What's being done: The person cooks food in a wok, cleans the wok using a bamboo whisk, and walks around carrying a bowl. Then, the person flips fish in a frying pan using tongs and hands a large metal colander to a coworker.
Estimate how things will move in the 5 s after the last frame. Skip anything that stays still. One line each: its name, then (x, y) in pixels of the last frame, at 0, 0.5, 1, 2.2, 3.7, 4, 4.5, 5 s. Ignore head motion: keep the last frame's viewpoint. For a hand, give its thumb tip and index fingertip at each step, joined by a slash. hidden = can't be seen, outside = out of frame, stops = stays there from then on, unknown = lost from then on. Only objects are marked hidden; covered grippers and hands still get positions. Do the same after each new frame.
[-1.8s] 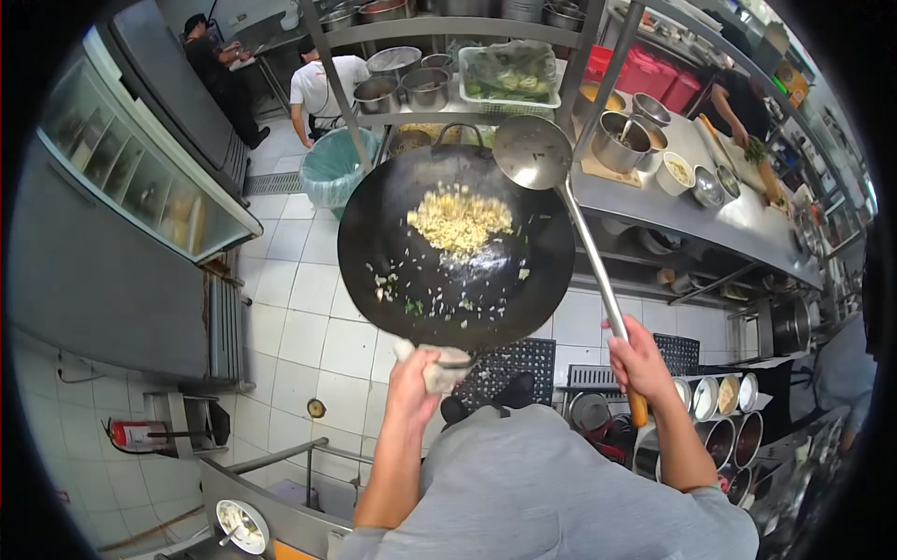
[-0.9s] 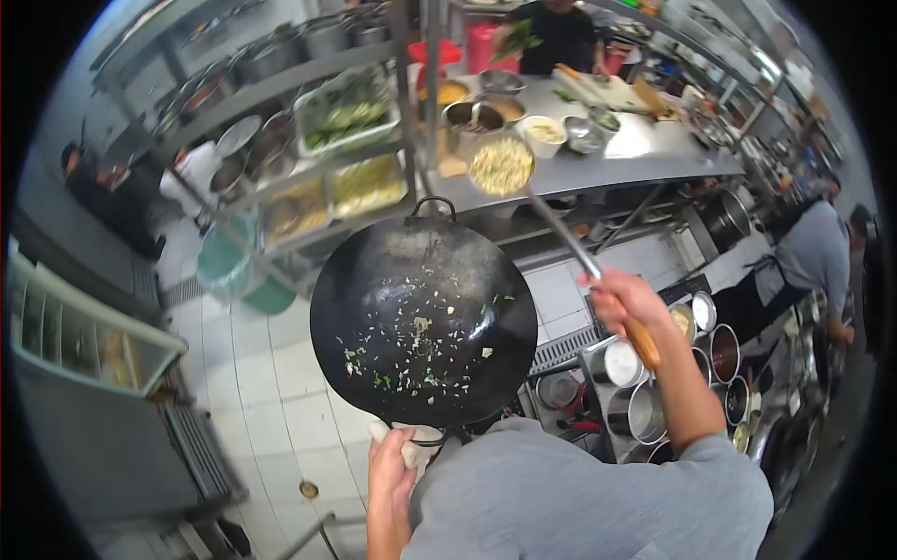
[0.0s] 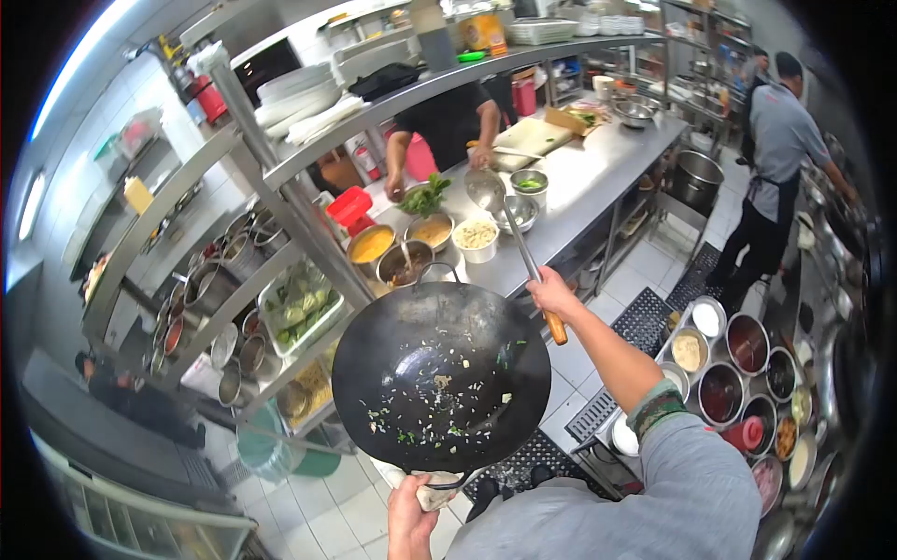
black wok: (440, 375) (580, 339) (681, 531) outside outside stops
steel ladle with wooden handle: (516, 238) (746, 293) hidden hidden hidden hidden outside outside
beige cloth: (425, 487) (483, 445) (581, 467) outside (620, 492) (632, 503) (629, 487) (629, 487)
left hand: (421, 478)/(428, 469) (472, 446)/(487, 427) (593, 466)/(597, 476) outside (630, 513)/(663, 478) (633, 518)/(677, 482) outside outside/(692, 558)
right hand: (529, 286)/(532, 280) (666, 502)/(671, 440) outside unknown

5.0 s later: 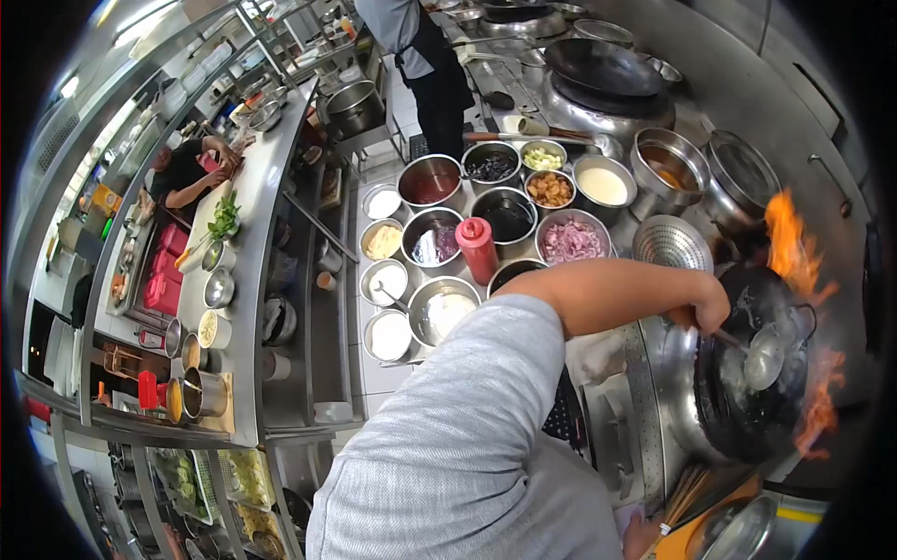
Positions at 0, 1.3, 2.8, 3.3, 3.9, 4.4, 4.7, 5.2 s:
steel ladle with wooden handle: (736, 343) (754, 355) (754, 343) (738, 328) (743, 311) (750, 338) (747, 330) (784, 319)
bamboo whisk: (680, 504) (784, 416) (790, 409) (799, 416) (800, 408) (801, 433) (795, 433) (777, 446)
left hand: (702, 338)/(697, 337) (731, 320)/(722, 304) (687, 308)/(692, 296) (660, 308)/(675, 292) (686, 296)/(698, 287) (660, 283)/(674, 280) (647, 291)/(653, 283) (702, 316)/(703, 301)
right hand: (638, 516)/(665, 513) (760, 455)/(770, 444) (781, 444)/(781, 435) (796, 454)/(793, 442) (772, 467)/(788, 455) (796, 459)/(801, 450) (796, 457)/(793, 449) (759, 479)/(773, 465)

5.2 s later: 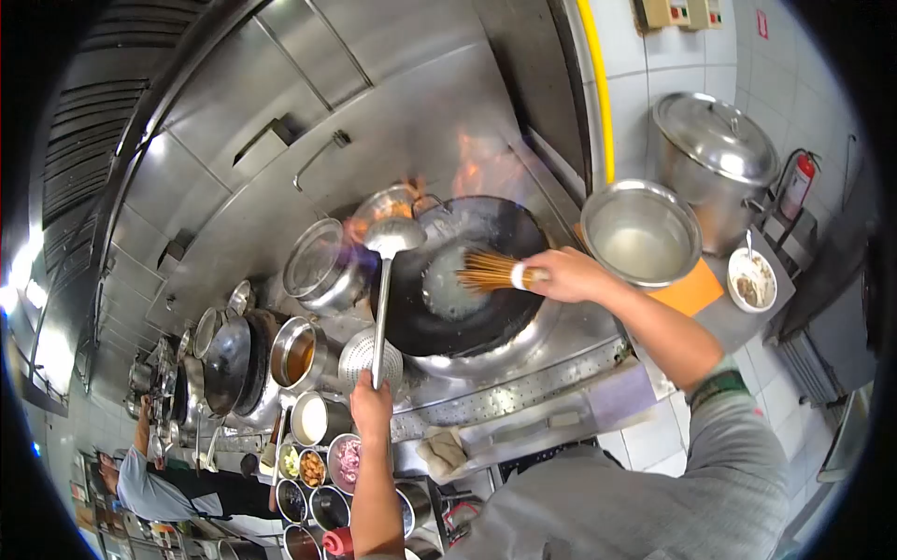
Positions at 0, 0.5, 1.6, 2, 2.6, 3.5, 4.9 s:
black wok: (460, 276) (460, 276) (460, 276) (460, 276) (460, 276) (459, 281) (296, 219)
steel ladle with wooden handle: (384, 294) (440, 308) (627, 219) stops
beige cloth: (443, 452) (443, 452) (443, 452) (441, 448) (474, 398) (468, 377) (280, 238)
bamboo whisk: (502, 273) (559, 253) (445, 256) (431, 286) (474, 317) (519, 214) (613, 331)
left hand: (387, 384)/(375, 382) (464, 389)/(461, 394) (446, 434)/(423, 424) (443, 444)/(433, 447) (434, 387)/(462, 375) (448, 364)/(466, 355) (283, 230)/(282, 236)
right hand: (534, 289)/(525, 264) (591, 277)/(592, 249) (476, 255)/(468, 244) (466, 280)/(454, 267) (516, 304)/(506, 293) (584, 228)/(568, 197) (642, 383)/(650, 358)

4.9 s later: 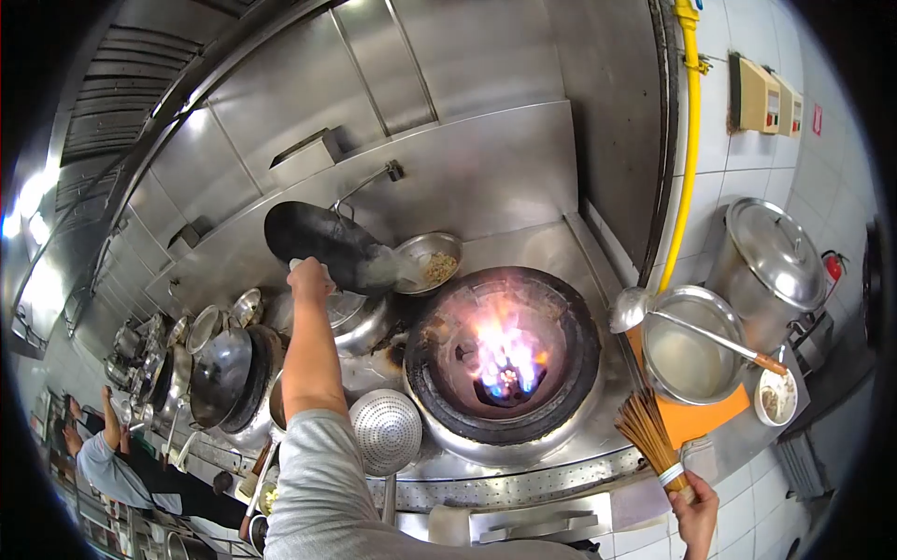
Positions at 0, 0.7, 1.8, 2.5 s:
black wok: (329, 248) (387, 295) (493, 366) (493, 366)
steel ladle with wooden handle: (690, 328) (690, 328) (365, 307) (457, 332)
beige cloth: (311, 270) (362, 359) (455, 515) (443, 528)
bamboo whisk: (656, 448) (623, 473) stops
left hand: (317, 264)/(314, 269) (354, 340)/(364, 336) (455, 503)/(455, 494) (458, 526)/(420, 522)
right hand: (671, 498)/(683, 476) (733, 401)/(746, 367) (376, 336)/(376, 333) (467, 335)/(472, 335)

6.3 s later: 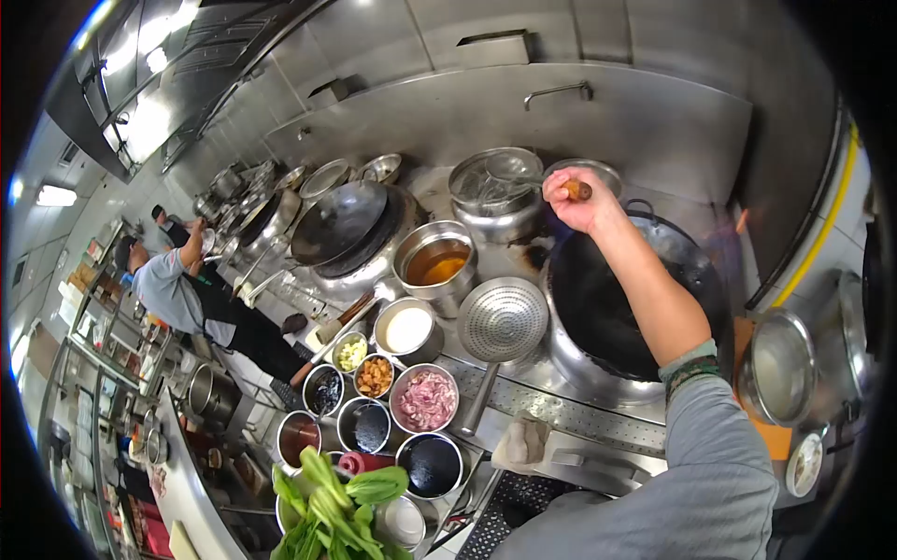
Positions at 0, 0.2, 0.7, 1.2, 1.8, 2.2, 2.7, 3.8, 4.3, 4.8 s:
steel ladle with wooden handle: (530, 182) (592, 216) (720, 288) (769, 299) (692, 268) (582, 235) hidden (673, 304) (726, 344) (623, 201)
small steel bowl: (336, 525) (388, 476) (596, 313) (633, 245) (329, 375) outside outside stops
bunch of bok choy: (336, 511) (393, 461) (607, 293) (639, 295) stops
left hand: outside/(330, 557) (378, 513)/(367, 500) (585, 334)/(577, 321) (631, 260)/(649, 273) (315, 444)/(324, 440) outside unknown
right hand: (559, 172)/(562, 172) (623, 212)/(629, 214) (734, 326)/(735, 327) (791, 387)/(787, 349) (743, 346)/(740, 308) (612, 246)/(602, 233) unknown

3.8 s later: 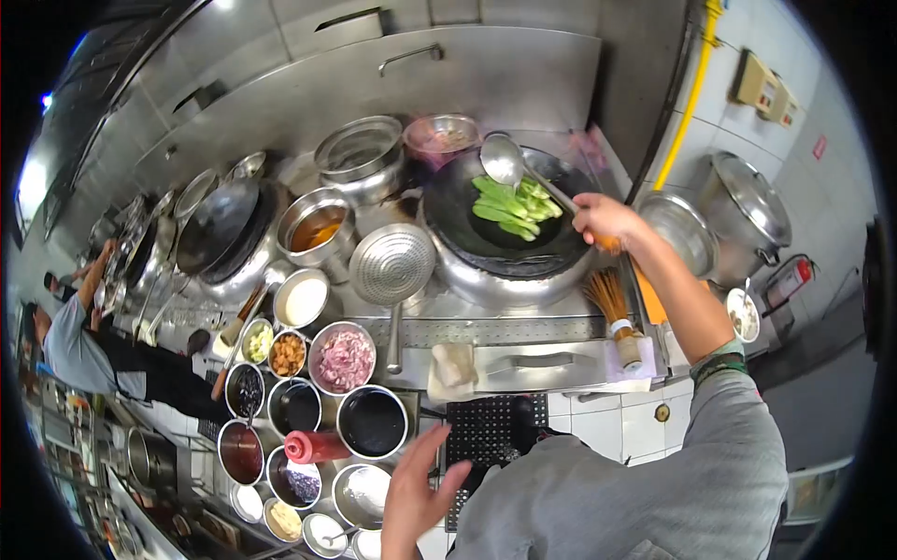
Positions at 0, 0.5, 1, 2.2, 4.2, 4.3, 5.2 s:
steel ladle with wooden handle: (544, 183) (608, 213) (477, 116) (552, 181) hidden hidden hidden
white bowl with food scraps and spoon: (743, 315) (743, 315) (743, 315) (743, 315) hidden (623, 370) outside
left hand: (467, 465)/(447, 431) (564, 257)/(553, 260) (538, 282)/(514, 252) (504, 371)/(488, 356) unknown
right hand: (577, 224)/(572, 215) (647, 264)/(636, 235) (517, 163)/(505, 144) (602, 210)/(586, 201) unknown

